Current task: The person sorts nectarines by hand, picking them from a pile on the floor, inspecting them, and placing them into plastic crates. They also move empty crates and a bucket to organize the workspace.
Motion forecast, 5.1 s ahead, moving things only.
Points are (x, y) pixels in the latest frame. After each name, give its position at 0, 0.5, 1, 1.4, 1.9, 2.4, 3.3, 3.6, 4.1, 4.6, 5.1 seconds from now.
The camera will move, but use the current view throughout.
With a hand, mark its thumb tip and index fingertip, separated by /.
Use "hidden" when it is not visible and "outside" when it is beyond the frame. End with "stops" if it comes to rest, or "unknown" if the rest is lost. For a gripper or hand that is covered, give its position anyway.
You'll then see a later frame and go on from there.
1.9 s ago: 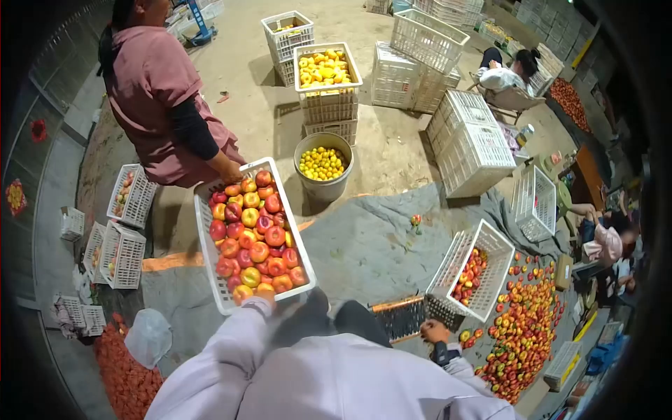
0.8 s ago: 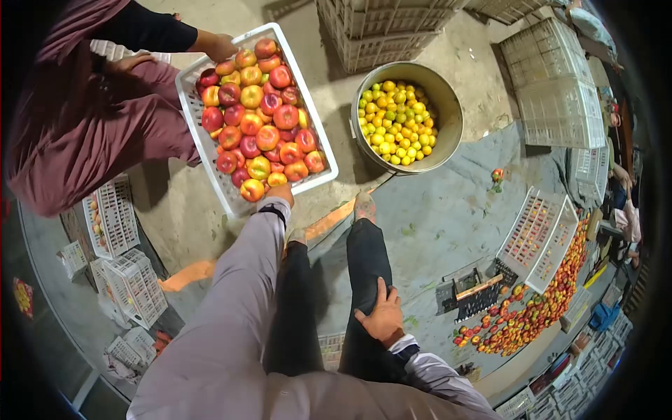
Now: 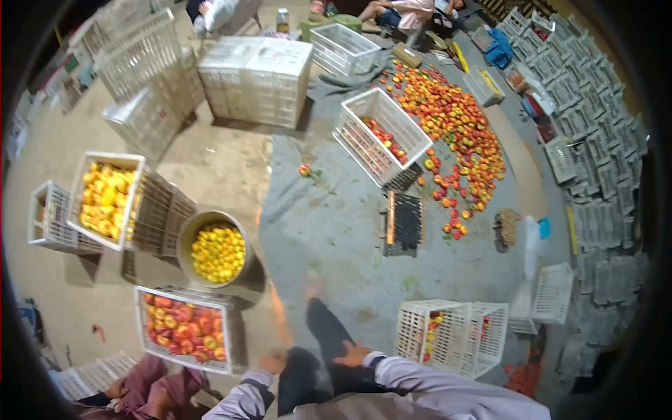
empty white crate with red lettering: (281, 82) (281, 82) (281, 82) (276, 78) (275, 90) (287, 95) (365, 132) (410, 150) (435, 158) (440, 142) (449, 148)
left hand: (285, 356)/(285, 356) (250, 276)/(245, 276) (310, 127)/(301, 127) (305, 71)/(299, 64) (292, 73)/(289, 72) (298, 48)/(295, 44) (437, 62)/(438, 51) (498, 101)/(499, 90) (510, 112)/(514, 103) (500, 110)/(498, 101) (503, 114)/(502, 107)
right hand: (333, 361)/(345, 339) (400, 342)/(400, 348) (427, 246)/(421, 246) (417, 212)/(414, 221) (420, 195)/(416, 205) (450, 251)/(446, 259) (476, 299)/(471, 301) (503, 277)/(501, 279) (525, 250)/(522, 250) (536, 212)/(533, 215) (531, 226)/(528, 229)

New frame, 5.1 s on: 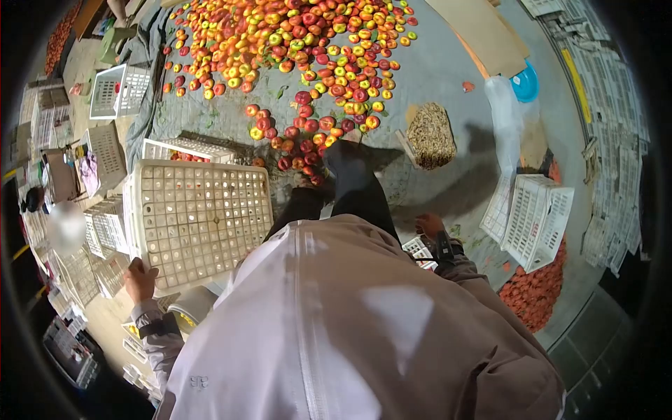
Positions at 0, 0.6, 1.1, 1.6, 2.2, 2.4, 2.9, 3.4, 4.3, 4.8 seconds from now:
empty white crate with red lettering: (200, 224) (212, 224) (242, 225) (276, 224) (280, 230) (282, 229) (303, 207) (329, 178) (341, 145) (367, 220)
left hand: (153, 271)/(143, 271) (160, 294)/(149, 295) (208, 319)/(200, 319) (250, 299)/(237, 303) (279, 287)/(271, 285) (283, 280)/(280, 281) (296, 261)/(292, 262) (329, 256)/(319, 256) (416, 211)/(415, 206) (398, 227)/(372, 233)
right hand: (414, 220)/(414, 219) (453, 115)/(450, 118) (399, 60)/(398, 61) (451, 110)/(454, 115) (451, 108)/(447, 106) (436, 92)/(433, 92) (470, 108)/(468, 110) (426, 7)/(425, 11) (294, 117)/(262, 109) (378, 210)/(373, 214)

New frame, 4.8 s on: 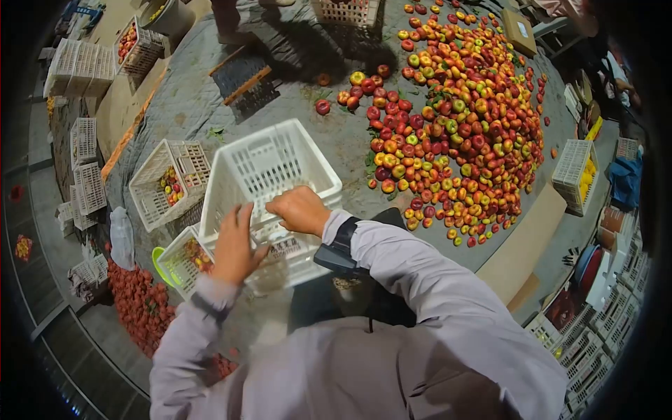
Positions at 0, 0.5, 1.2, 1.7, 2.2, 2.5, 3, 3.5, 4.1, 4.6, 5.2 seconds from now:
empty white crate with red lettering: (271, 205) (299, 160) (317, 167) (313, 167) (323, 176) (331, 184) (334, 176) (334, 179) (358, 182) stops
small woven straw stool: (352, 291) (353, 249) (350, 258) (389, 270) (383, 243) (383, 243) (383, 243) hidden hidden hidden hidden
dark purple-red nectarine: hidden (381, 175) (381, 175) (381, 175) (381, 175) (381, 175) hidden hidden (385, 147) (383, 150) (392, 155)
left hand: (266, 244)/(257, 214) (319, 206)/(320, 197) (346, 208)/(342, 198) (347, 214)/(347, 205) (357, 218)/(355, 213) (356, 217)/(353, 214) (352, 213)/(349, 209) (351, 205)/(347, 198) (418, 179)/(415, 172) (411, 170)/(411, 166) (417, 172)/(418, 170)
right hand: (282, 216)/(278, 211) (366, 238)/(364, 231) (363, 249)/(355, 239) (404, 253)/(402, 248) (412, 193)/(413, 193) (393, 171)/(388, 167) (381, 177)/(377, 172) (412, 169)/(416, 162) (417, 172)/(417, 168) (381, 190)/(375, 188) (431, 182)/(441, 173)

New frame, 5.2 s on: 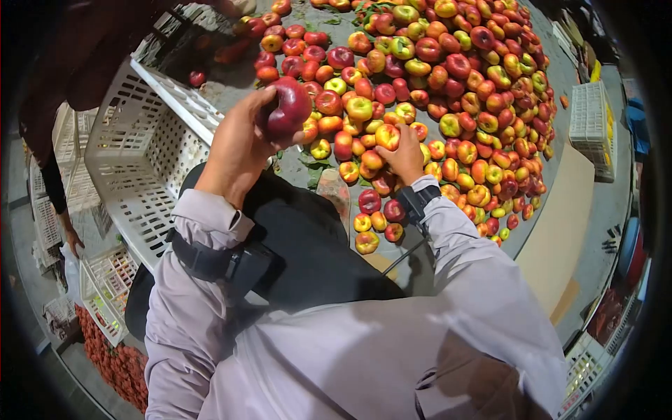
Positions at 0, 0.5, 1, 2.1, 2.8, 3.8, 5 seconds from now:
dark purple-red nectarine: (285, 108) (290, 117) (312, 139) hidden hidden (353, 107) (276, 129)
red and yellow nectarine: hidden (363, 91) (357, 95) (260, 89) (288, 87) hidden hidden
left hand: (269, 86)/(286, 89) (275, 87)/(285, 86) (307, 98)/(321, 106) (238, 68)/(256, 70) (289, 68)/(311, 78) (191, 172)/(197, 164) (240, 96)/(272, 91)
right hand: (379, 148)/(396, 125) (355, 121)/(351, 100) (385, 90)/(354, 76) (325, 109)/(322, 89) (308, 56)/(286, 46) (323, 110)/(339, 87) (363, 103)/(339, 77)

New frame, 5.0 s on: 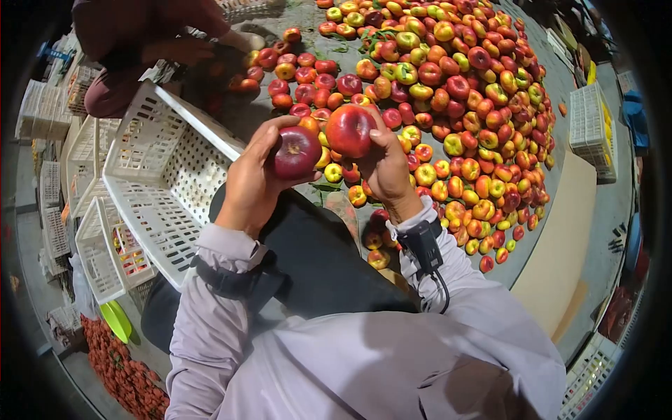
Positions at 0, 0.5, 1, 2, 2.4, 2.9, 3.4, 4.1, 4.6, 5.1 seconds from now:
dark purple-red nectarine: (294, 153) (293, 160) (214, 180) (124, 210) (102, 282) (149, 287) (126, 291) (102, 295) (113, 291) hidden
red-orange nectarine: (352, 130) (306, 116) (191, 177) (255, 190) stops
red and yellow nectarine with a cracked blemish: hidden hidden hidden (289, 96) (130, 225) (128, 261) (128, 256) (132, 222) (143, 241) (146, 241)
left hand: (271, 125)/(297, 120) (255, 113)/(303, 118) (197, 177)/(199, 180) (121, 211)/(120, 190) (89, 284)/(90, 265) (113, 275)/(140, 245) (122, 273)/(136, 240) (98, 299)/(95, 279) (110, 289)/(105, 287) (126, 271)/(120, 267)
right hand: (374, 131)/(352, 108) (319, 118)/(311, 84) (391, 166)/(399, 142) (290, 74)/(273, 86) (120, 203)/(121, 214) (147, 258)/(112, 261) (141, 277)/(118, 232) (129, 231)/(138, 212) (136, 246)/(146, 225) (140, 245)/(148, 228)

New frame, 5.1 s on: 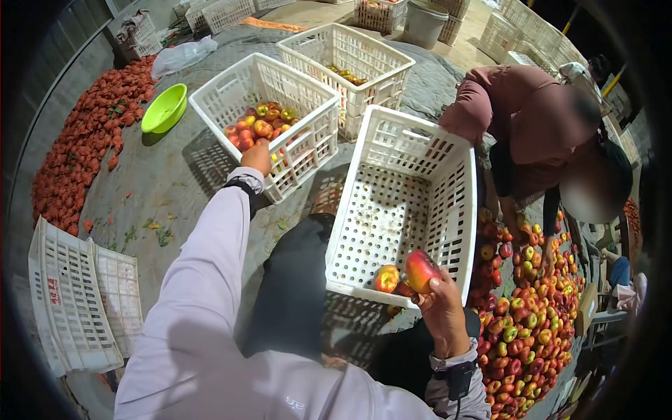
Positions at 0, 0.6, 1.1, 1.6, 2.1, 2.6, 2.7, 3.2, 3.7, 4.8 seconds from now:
white crate partly filled with nectarines: (268, 123) (266, 145) stops
red and yellow nectarine with a cracked blemish: (422, 271) (426, 272) (400, 264) (357, 208) (341, 189) (323, 201) (355, 209) (510, 321) hidden hidden
left hand: (266, 155)/(266, 143) (238, 200)/(244, 188) (407, 273)/(406, 252) (362, 212)/(360, 197) (347, 198)/(346, 172) (324, 192)/(327, 188) (357, 208)/(360, 196) (513, 336)/(513, 302) (479, 369)/(493, 364) (498, 374)/(492, 373)
right hand: (432, 279)/(427, 264) (438, 278)/(433, 268) (424, 298)/(446, 265) (484, 351)/(485, 350) (454, 358)/(453, 359) (441, 363)/(442, 362) (451, 358)/(451, 360) (511, 349)/(506, 328) (516, 339)/(513, 334) (436, 409)/(438, 408)

